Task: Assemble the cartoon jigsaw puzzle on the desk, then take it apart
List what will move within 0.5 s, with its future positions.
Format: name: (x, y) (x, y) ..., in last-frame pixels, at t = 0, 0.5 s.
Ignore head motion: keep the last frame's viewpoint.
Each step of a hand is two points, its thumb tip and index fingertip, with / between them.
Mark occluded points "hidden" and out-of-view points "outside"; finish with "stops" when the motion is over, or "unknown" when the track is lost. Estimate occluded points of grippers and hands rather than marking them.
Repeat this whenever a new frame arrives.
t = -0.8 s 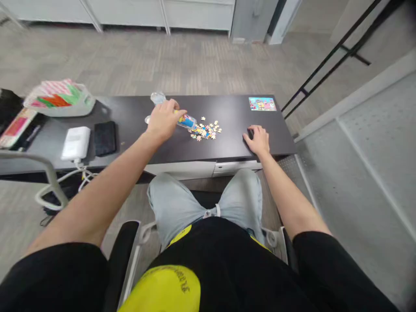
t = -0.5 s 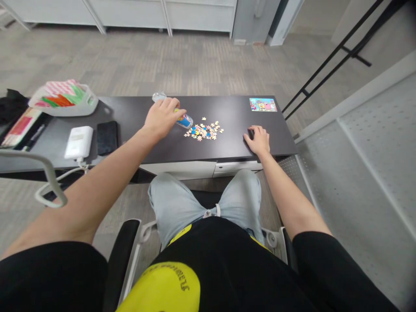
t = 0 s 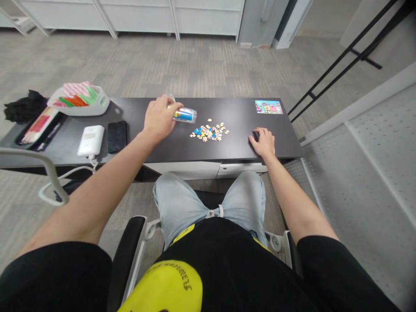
clear puzzle tube with dark blue label: (180, 114) (186, 131)
left hand: (176, 120)/(181, 109) (198, 141)/(187, 119)

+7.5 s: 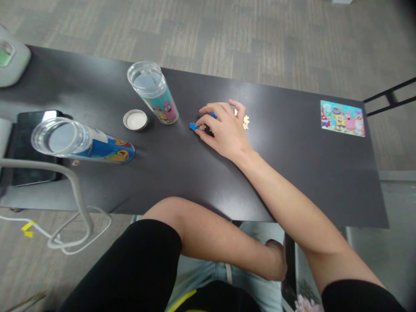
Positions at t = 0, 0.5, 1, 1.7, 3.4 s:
solid blue jigsaw piece: hidden hidden (251, 117) (248, 132) (235, 166)
right hand: (200, 126)/(195, 129) (217, 124)/(220, 125) (248, 116)/(252, 116) (243, 138)/(244, 130) (235, 160)/(246, 143)

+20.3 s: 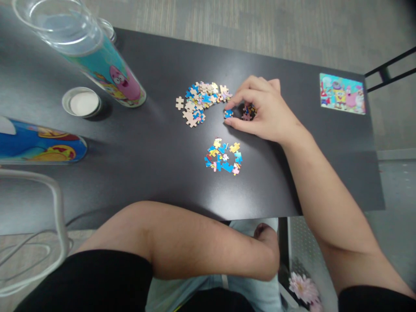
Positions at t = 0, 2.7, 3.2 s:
right hand: (226, 121)/(224, 114) (205, 125)/(200, 120) (211, 118)/(205, 112)

